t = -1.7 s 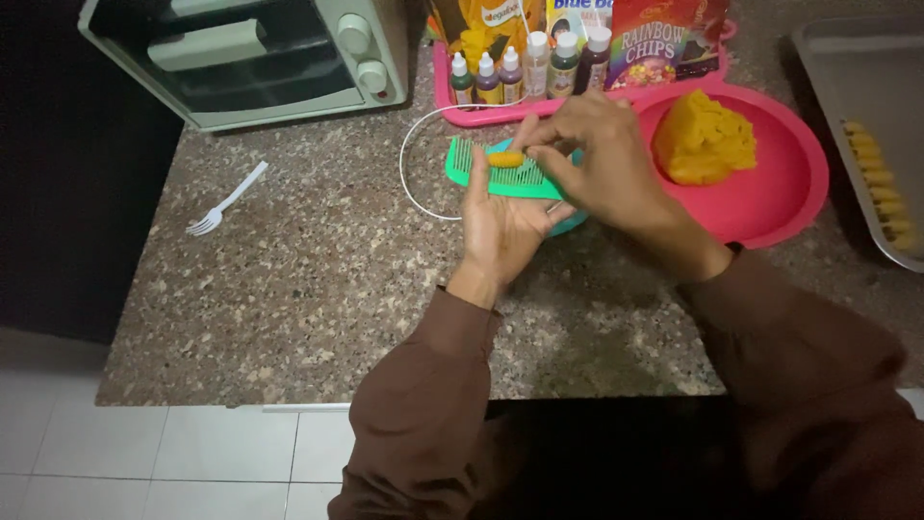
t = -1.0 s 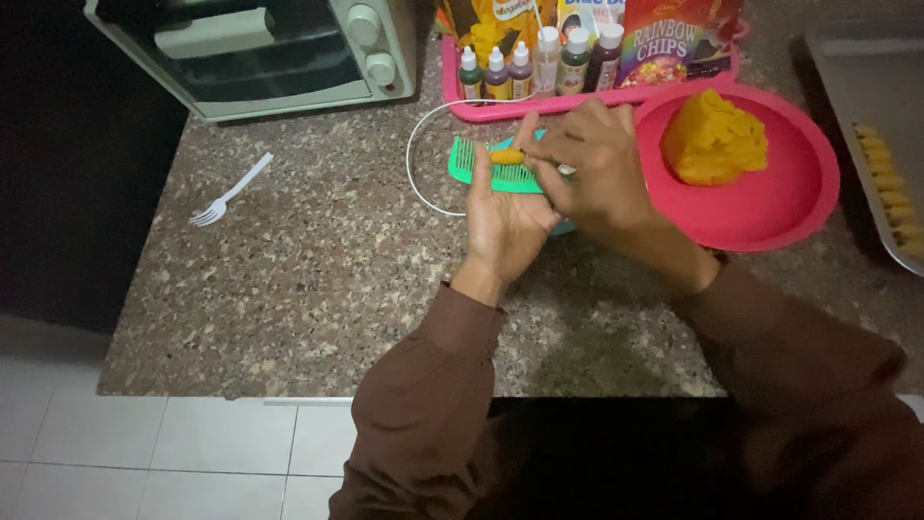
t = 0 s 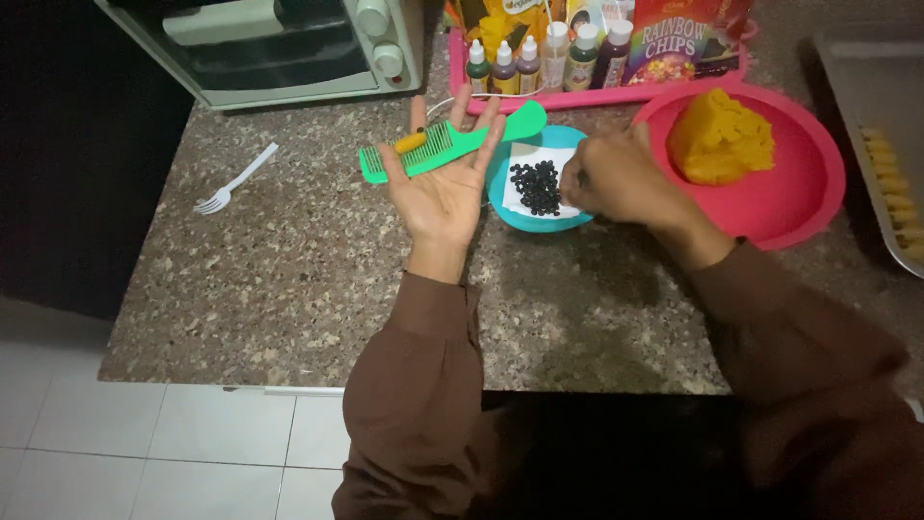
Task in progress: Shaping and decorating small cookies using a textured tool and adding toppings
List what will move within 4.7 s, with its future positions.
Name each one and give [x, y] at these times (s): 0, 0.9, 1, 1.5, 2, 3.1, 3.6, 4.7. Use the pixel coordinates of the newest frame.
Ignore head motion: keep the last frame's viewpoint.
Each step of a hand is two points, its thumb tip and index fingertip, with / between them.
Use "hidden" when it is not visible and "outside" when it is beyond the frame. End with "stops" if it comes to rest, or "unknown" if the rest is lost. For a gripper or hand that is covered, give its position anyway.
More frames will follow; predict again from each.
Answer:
green plastic comb: [453, 144] [523, 169] [523, 170] [525, 173] [531, 172] [568, 186] [551, 182] [579, 203]
small yellow dough piece: [410, 142] [504, 151] [506, 151] [511, 152] [517, 151] [541, 157] [529, 156] [556, 161]
left hand: [373, 142]/[415, 97] [475, 143]/[525, 110] [478, 144]/[526, 113] [484, 143]/[533, 112] [484, 138]/[538, 107] [515, 137]/[586, 132] [505, 138]/[574, 128] [506, 134]/[600, 146]
right hand: [568, 196]/[570, 201] [544, 139]/[554, 142] [543, 141]/[548, 148] [527, 155]/[542, 159] [526, 158]/[539, 139] [556, 144]/[560, 142] [538, 167]/[542, 145] [567, 147]/[555, 139]

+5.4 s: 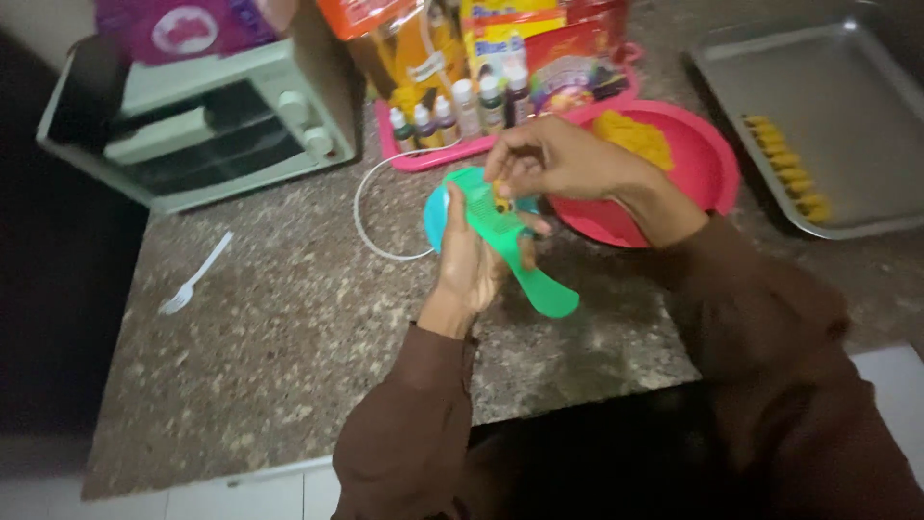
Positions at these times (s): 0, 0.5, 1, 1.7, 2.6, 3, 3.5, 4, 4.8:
green plastic comb: [507, 240] [646, 203] [681, 202] [668, 204] [550, 145] [519, 142] [524, 143] [526, 145] [524, 152]
small yellow dough piece: [501, 195] [747, 57] [752, 98] [741, 110] hidden hidden [743, 109] stops
small yellow dough piece: hidden hidden hidden hidden hidden hidden hidden [658, 113] [555, 173]
left hand: [451, 184]/[516, 189] [625, 147]/[654, 140] [676, 151]/[702, 136] [658, 156]/[685, 142] [518, 118]/[542, 88] [483, 124]/[505, 93] [492, 128]/[512, 97] [495, 129]/[514, 102] [518, 132]/[538, 101]
right hand: [499, 199]/[488, 179] [740, 58]/[749, 51] [747, 95]/[769, 88] [736, 106]/[761, 101] [723, 42]/[705, 54] [638, 137]/[640, 119] [636, 136]/[639, 129] [658, 113]/[647, 114] [570, 175]/[563, 162]

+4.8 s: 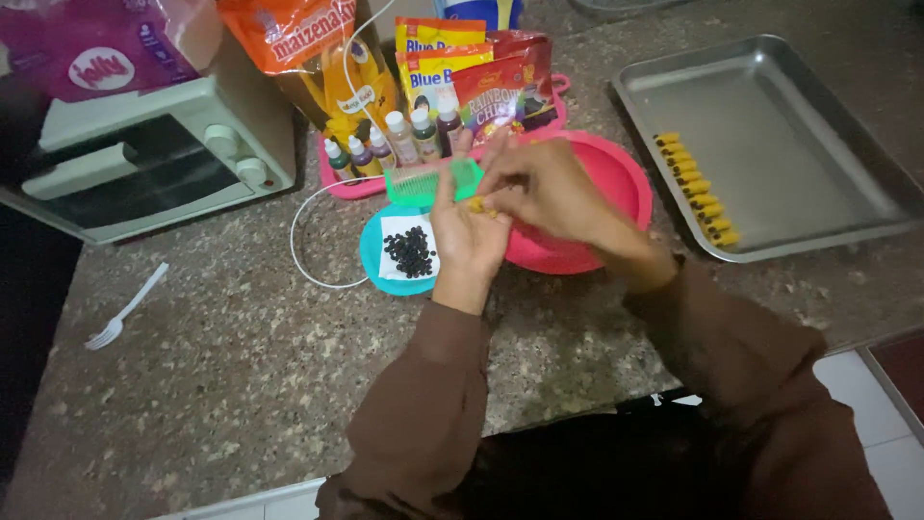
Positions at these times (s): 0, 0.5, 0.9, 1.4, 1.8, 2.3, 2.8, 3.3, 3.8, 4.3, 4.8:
green plastic comb: [453, 182] [468, 179] [452, 178] [438, 169] [439, 180] [416, 220] [377, 233] [398, 234] [464, 248] [403, 243] [411, 244]
small yellow dough piece: [478, 205] [474, 218] [468, 210] [435, 203] [435, 217] [412, 255] [381, 275] [414, 271] [413, 280] [412, 289] [409, 293]
left hand: [445, 163]/[464, 133] [454, 159]/[488, 126] [430, 151]/[474, 124] [399, 161]/[421, 134] [401, 167]/[428, 144] [374, 211]/[405, 172] [350, 217]/[378, 179] [375, 215]/[424, 189] [354, 224]/[360, 169] [345, 233]/[418, 193] [344, 236]/[398, 188]
right hand: [486, 209]/[477, 197] [484, 223]/[477, 217] [485, 195]/[481, 198] [565, 151]/[570, 151] [582, 156]/[575, 160] [551, 145]/[550, 141] [378, 270]/[382, 272] [358, 231]/[322, 202] [323, 256]/[293, 178] [363, 201]/[337, 149] [577, 140]/[563, 152]

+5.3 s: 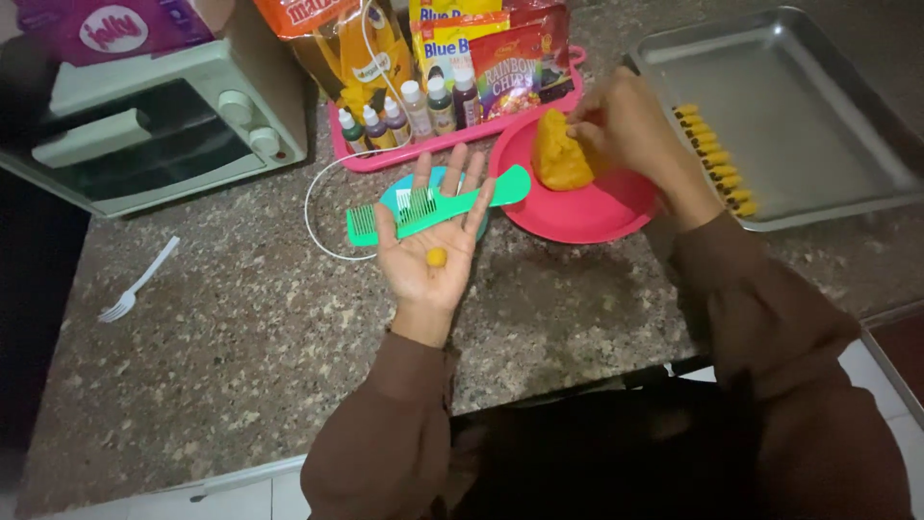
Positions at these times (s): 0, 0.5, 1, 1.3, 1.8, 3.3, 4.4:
green plastic comb: [437, 208] [437, 206] [437, 205] [440, 204] [411, 214] [461, 213] [417, 222]
left hand: [373, 200]/[427, 153] [372, 196]/[427, 151] [373, 196]/[426, 150] [375, 195]/[429, 148] [373, 197]/[420, 150] [358, 241]/[349, 181] [385, 199]/[450, 153]
right hand: [567, 129]/[571, 127] [608, 108]/[603, 122] [595, 137]/[595, 133] [610, 125]/[602, 133] [438, 235]/[431, 231] [391, 234]/[337, 176] [404, 182]/[371, 123]

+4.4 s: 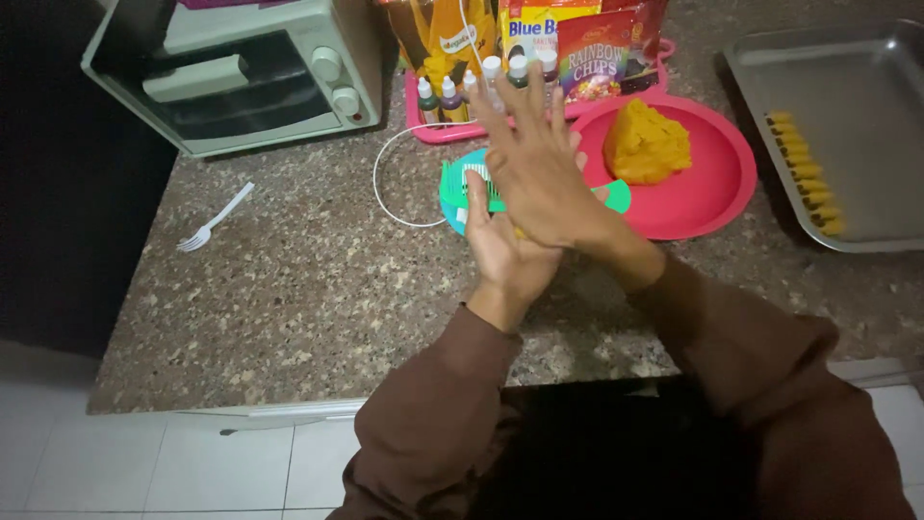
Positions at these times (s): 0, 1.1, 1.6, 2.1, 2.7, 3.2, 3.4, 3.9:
green plastic comb: [494, 194] [451, 187] [494, 193] [565, 202] [539, 216] [557, 218] [565, 217] [530, 197]
small yellow dough piece: [520, 231] [480, 212] [512, 221] [527, 217] [545, 213] [550, 200] [558, 195] [511, 178]
left hand: [468, 166]/[537, 129] [408, 162]/[461, 150] [461, 162]/[512, 134] [462, 208]/[493, 116] [496, 175]/[584, 153] [516, 177]/[587, 153] [529, 172]/[584, 152] [473, 159]/[526, 134]
right hand: [489, 151]/[467, 88] [483, 223]/[475, 212] [483, 153]/[454, 110] [451, 234]/[423, 151] [513, 119]/[491, 80] [520, 118]/[508, 73] [549, 93]/[535, 58] [559, 128]/[566, 114]

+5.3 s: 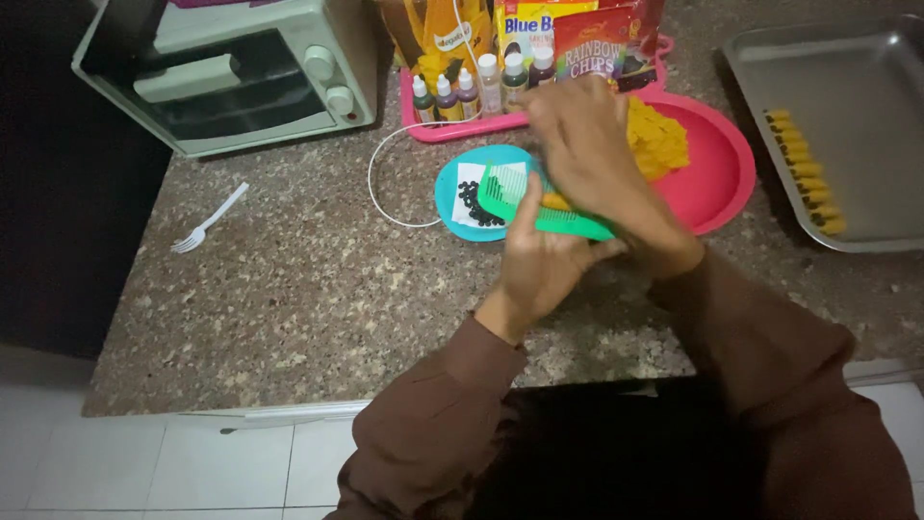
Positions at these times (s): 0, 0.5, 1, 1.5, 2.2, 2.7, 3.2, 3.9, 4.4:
green plastic comb: [560, 218] [485, 191] [439, 173] [412, 175] [491, 188] [508, 200] [501, 199] [400, 174] [410, 173]
small yellow dough piece: [554, 201] [487, 177] [415, 167] [391, 170] [473, 178] [507, 187] [496, 189] [382, 169] [389, 168]
left hand: [534, 173]/[590, 158] [460, 159]/[504, 127] [378, 159]/[418, 122] [352, 166]/[388, 125] [439, 160]/[485, 131] [482, 164]/[531, 151] [477, 165]/[526, 153] [343, 164]/[376, 130] [353, 159]/[391, 126]
right hand: [533, 106]/[519, 112] [495, 190]/[488, 160] [545, 110]/[529, 102] [523, 193]/[523, 205] [523, 129]/[529, 130] [498, 170]/[503, 171] [500, 181]/[489, 181] [522, 176]/[516, 188] [521, 181]/[511, 180]

